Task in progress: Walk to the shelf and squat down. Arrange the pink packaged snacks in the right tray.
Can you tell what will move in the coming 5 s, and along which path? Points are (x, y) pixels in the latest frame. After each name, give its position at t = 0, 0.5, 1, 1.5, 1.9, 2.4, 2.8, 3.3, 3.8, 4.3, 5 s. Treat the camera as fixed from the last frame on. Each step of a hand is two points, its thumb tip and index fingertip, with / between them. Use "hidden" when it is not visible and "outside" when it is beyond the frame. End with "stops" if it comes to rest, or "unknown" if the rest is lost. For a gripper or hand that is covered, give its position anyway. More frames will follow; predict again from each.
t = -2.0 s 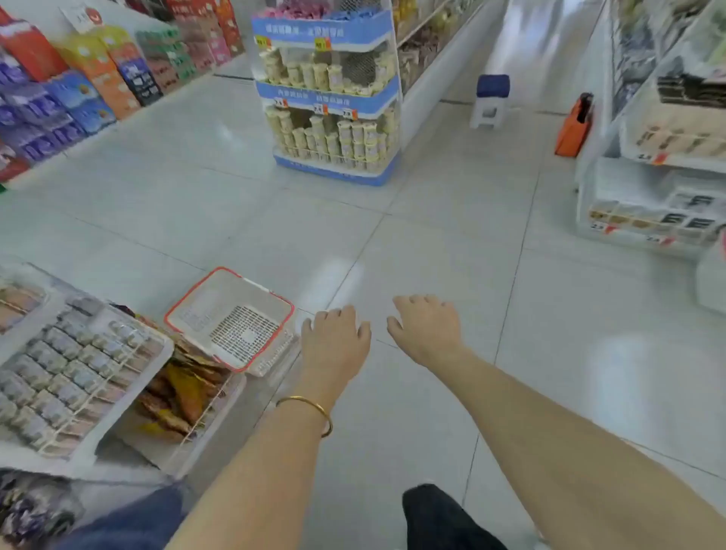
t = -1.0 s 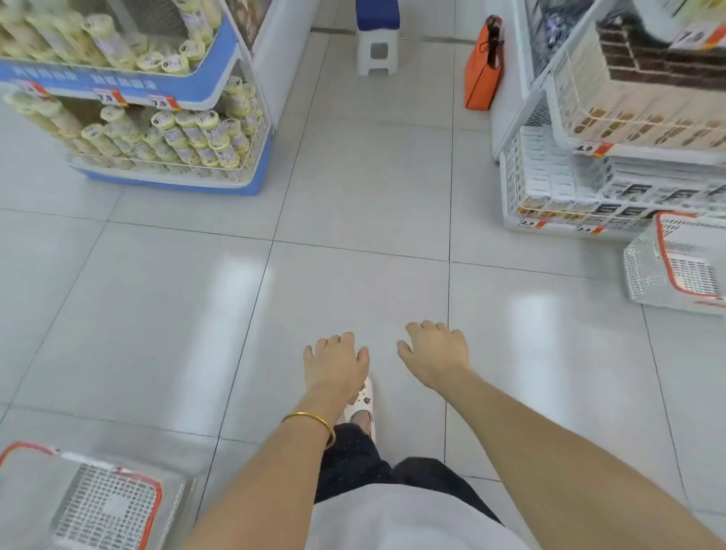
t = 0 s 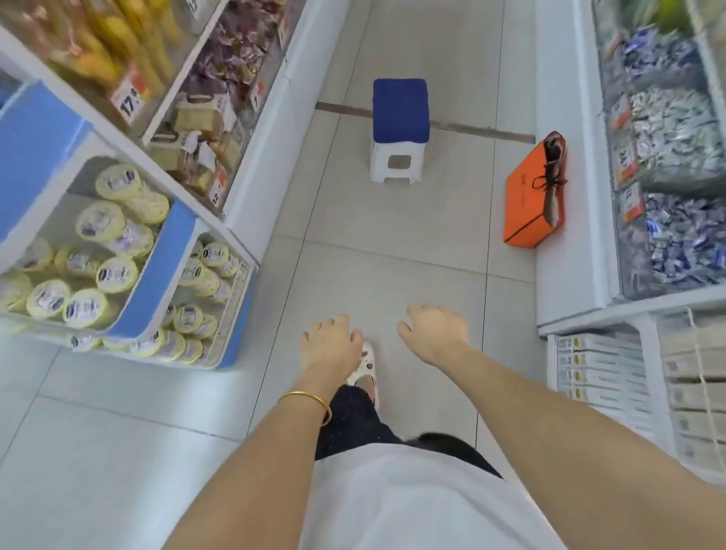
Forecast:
clear tray of mostly purple-pink snack packets: (227, 62) (227, 62) (227, 62) (227, 62) (227, 62) (227, 62) (234, 73) (236, 79) (242, 90) (236, 101) (236, 101)
left hand: (351, 328)/(344, 322) (350, 110)/(342, 122) (298, 7)/(297, 22) outside (259, 22)/(260, 30) (263, 45)/(259, 51) (266, 50)/(266, 64) (269, 46)/(267, 53) (280, 41)/(279, 40) (267, 22)/(252, 9) (261, 13)/(246, 2)
right hand: (406, 318)/(414, 316) (385, 103)/(392, 113) outside outside outside/(260, 11) (275, 15)/(267, 16) (278, 69)/(274, 59) (270, 50)/(270, 51) (285, 35)/(282, 39) (287, 19)/(287, 16) (299, 14)/(299, 19)

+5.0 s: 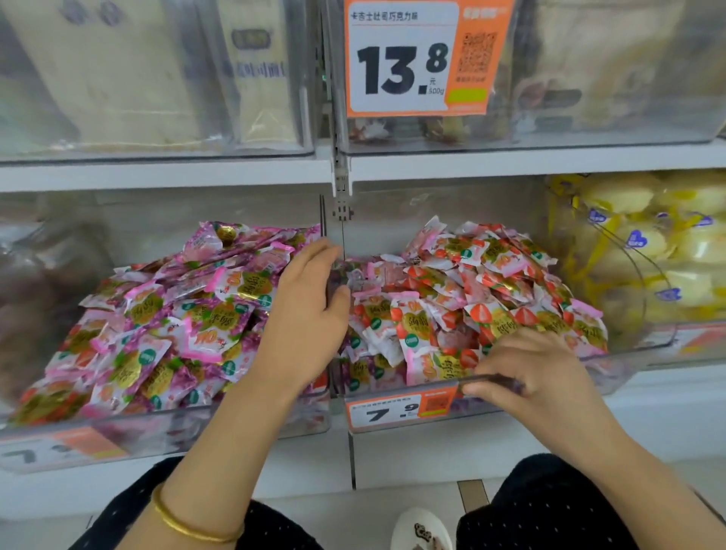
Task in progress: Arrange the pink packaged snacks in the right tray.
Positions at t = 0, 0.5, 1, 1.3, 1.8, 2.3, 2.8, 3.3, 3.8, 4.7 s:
bunch of red-pink jelly packets: hidden hidden hidden hidden hidden hidden hidden hidden (415, 275) (414, 256)
left hand: (341, 281)/(337, 236) (335, 281)/(335, 229) (336, 283)/(339, 235) (346, 277)/(338, 230) (336, 270)/(328, 225) (329, 272)/(332, 227) (365, 280)/(373, 239) (381, 274)/(383, 250) (397, 293)/(399, 255) (380, 252)/(394, 247)
right hand: (457, 386)/(471, 386) (365, 307)/(368, 279) (449, 323)/(469, 362) (449, 310)/(462, 350) (409, 287)/(416, 294) (404, 316)/(400, 285) (481, 258)/(497, 231) (427, 286)/(426, 259) (471, 269)/(464, 242) (485, 266)/(479, 235)

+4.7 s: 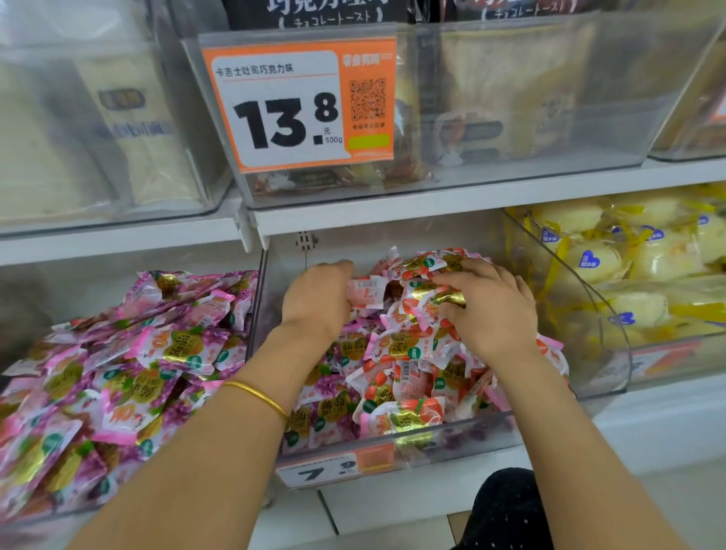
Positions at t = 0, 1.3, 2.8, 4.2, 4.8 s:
bunch of red-pink jelly packets: (365, 293) (411, 258) (370, 309) (392, 381) (371, 349)
left hand: (330, 290)/(343, 285) (398, 260)/(399, 248) (376, 311)/(375, 310) (414, 411)/(380, 386) (368, 339)/(364, 326)
right hand: (439, 299)/(431, 265) (464, 276)/(462, 261) (430, 321)/(428, 311) (431, 354)/(395, 330) (429, 352)/(411, 346)

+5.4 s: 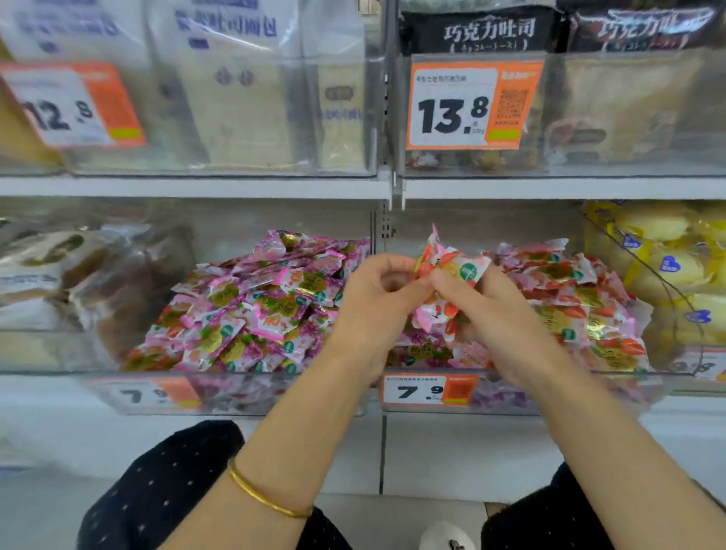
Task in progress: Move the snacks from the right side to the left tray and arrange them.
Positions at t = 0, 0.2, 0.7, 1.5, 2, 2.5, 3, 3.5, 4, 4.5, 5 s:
bunch of red-pink jelly packets: (446, 284) (356, 287) (186, 283) (161, 334) (173, 328) (189, 304) (153, 336) (148, 352) (175, 353) (182, 346) (174, 347)
bunch of purple-pink jelly packets: hidden hidden hidden hidden hidden hidden hidden hidden hidden (198, 313) (209, 297)
left hand: (429, 281)/(425, 271) (326, 274)/(334, 282) (150, 278)/(134, 267) (86, 297)/(103, 275) (102, 301)/(117, 277) (93, 301)/(111, 277) (88, 295)/(102, 272) (95, 299)/(114, 277) (125, 290)/(145, 273) (167, 338)/(181, 301) (189, 338)/(174, 346)
right hand: (428, 268)/(425, 272) (340, 283)/(345, 262) (173, 268)/(184, 259) (113, 342)/(138, 319) (131, 337)/(156, 322) (153, 305)/(161, 298) (129, 319)/(117, 312) (119, 347)/(133, 356) (181, 304)/(170, 293) (196, 331)/(199, 304) (201, 320)/(198, 283)

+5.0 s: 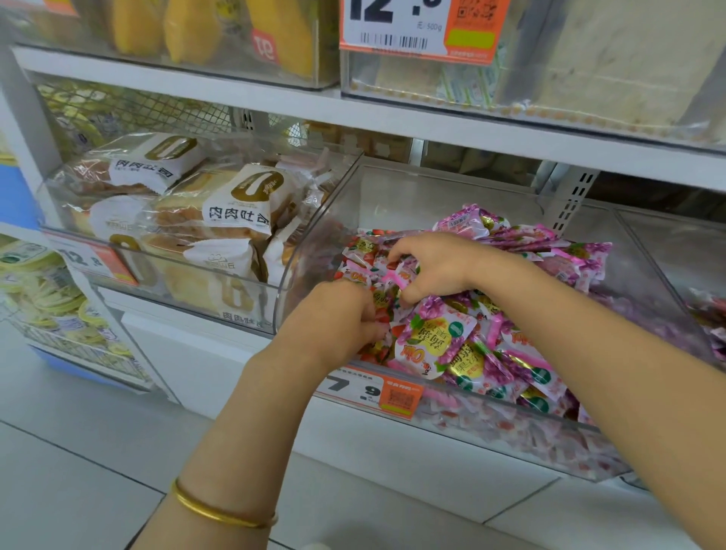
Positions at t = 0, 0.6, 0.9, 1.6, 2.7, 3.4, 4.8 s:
bunch of red-pink jelly packets: (377, 331) (379, 329) (360, 331) (317, 335) stops
bunch of purple-pink jelly packets: (399, 274) (403, 271) (416, 247) (491, 230) (479, 239) (537, 249) (556, 263)
left hand: (386, 321)/(362, 326) (380, 320)/(366, 330) (439, 327)/(428, 312) (492, 311)/(449, 281) (452, 228)/(441, 202) (521, 246)/(511, 225) (520, 252)/(518, 256)
right hand: (394, 301)/(382, 254) (407, 281)/(396, 252) (434, 253)/(424, 231) (520, 240)/(519, 227) (510, 293)/(511, 209) (544, 270)/(533, 239) (532, 292)/(535, 251)

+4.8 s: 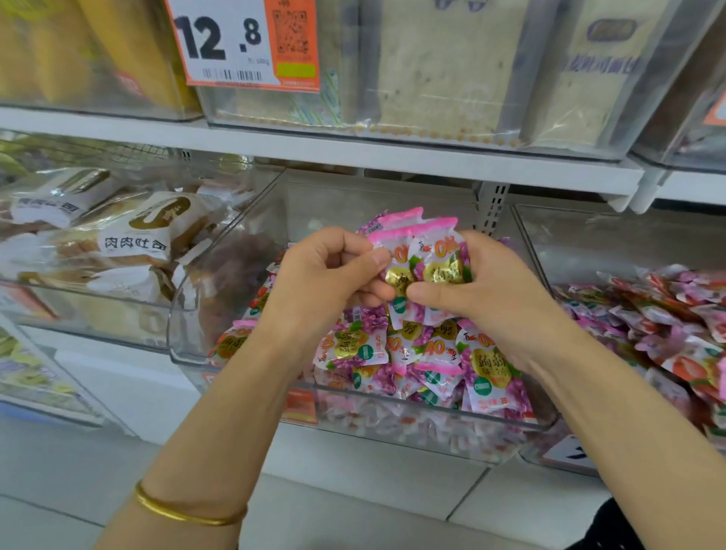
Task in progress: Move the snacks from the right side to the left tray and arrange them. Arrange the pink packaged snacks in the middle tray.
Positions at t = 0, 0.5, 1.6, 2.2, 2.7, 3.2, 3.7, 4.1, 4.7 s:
bunch of purple-pink jelly packets: (420, 263) (438, 272) (592, 267) (550, 265) (600, 265) (610, 251) (588, 266) (564, 274) (544, 288)
left hand: (387, 256)/(383, 260) (372, 345)/(354, 309) (538, 257)/(545, 235) (537, 253)/(546, 241) stops
right hand: (400, 292)/(406, 253) (418, 294)/(432, 256) (582, 263)/(596, 262) (541, 259)/(558, 271) (601, 258)/(615, 254) (605, 252)/(612, 250) (575, 246)/(579, 253) (570, 266)/(583, 252) (557, 289)/(555, 276)

